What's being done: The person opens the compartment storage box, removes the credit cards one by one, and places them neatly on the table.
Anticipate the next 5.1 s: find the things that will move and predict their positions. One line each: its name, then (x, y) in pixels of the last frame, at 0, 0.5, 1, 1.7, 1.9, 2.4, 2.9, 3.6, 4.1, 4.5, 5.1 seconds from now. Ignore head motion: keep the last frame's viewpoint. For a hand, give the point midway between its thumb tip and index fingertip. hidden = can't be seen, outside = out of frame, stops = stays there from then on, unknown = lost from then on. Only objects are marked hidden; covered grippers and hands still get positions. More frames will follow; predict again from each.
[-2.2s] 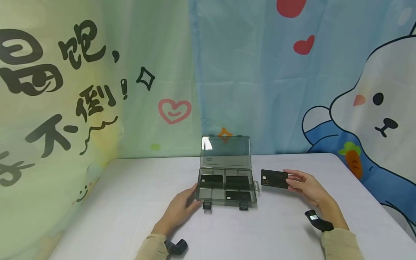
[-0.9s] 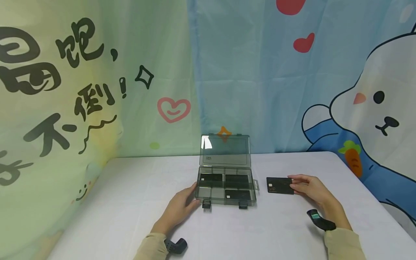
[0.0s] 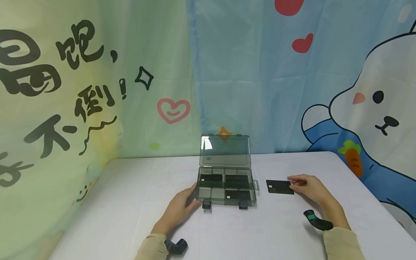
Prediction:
right hand: (290, 181) (291, 181) (290, 179) (277, 171) (273, 170) (256, 174) (248, 183) (244, 189) (241, 193) stops

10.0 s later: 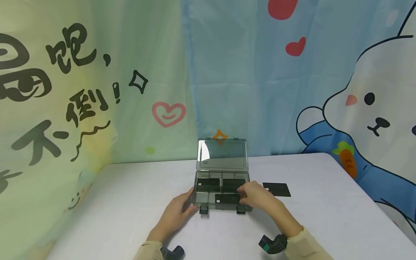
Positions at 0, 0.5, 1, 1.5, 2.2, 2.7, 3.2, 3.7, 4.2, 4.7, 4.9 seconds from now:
right hand: (243, 196) (241, 198) (237, 195) (238, 195) (236, 196) (236, 195) stops

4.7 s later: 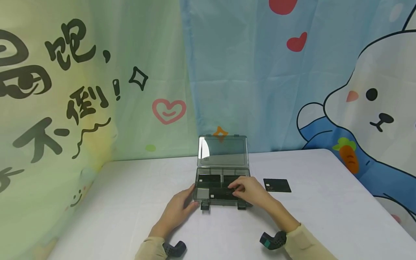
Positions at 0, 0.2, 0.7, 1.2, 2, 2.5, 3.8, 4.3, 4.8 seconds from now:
black credit card: (222, 194) (222, 193) (222, 193) (222, 192) (226, 191) (230, 190) (273, 198) (278, 198) (278, 199)
right hand: (235, 190) (235, 189) (235, 189) (235, 187) (238, 185) (242, 181) (288, 188) (292, 190) (293, 191)

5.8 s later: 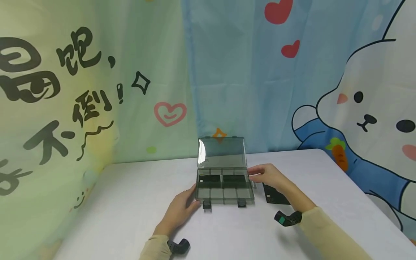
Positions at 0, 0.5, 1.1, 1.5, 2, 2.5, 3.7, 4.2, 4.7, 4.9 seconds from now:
right hand: (252, 172) (247, 173) (243, 174) (241, 175) (238, 175) (236, 176) (242, 174) stops

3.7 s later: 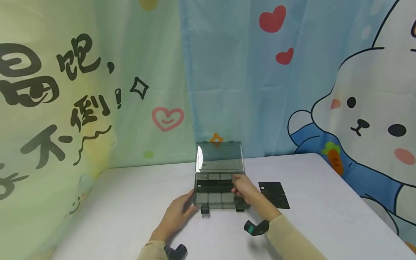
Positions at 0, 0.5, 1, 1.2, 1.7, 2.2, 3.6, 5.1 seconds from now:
right hand: (239, 178) (240, 177) (240, 177) (240, 178) (229, 175) (225, 174) (224, 174) (220, 176)

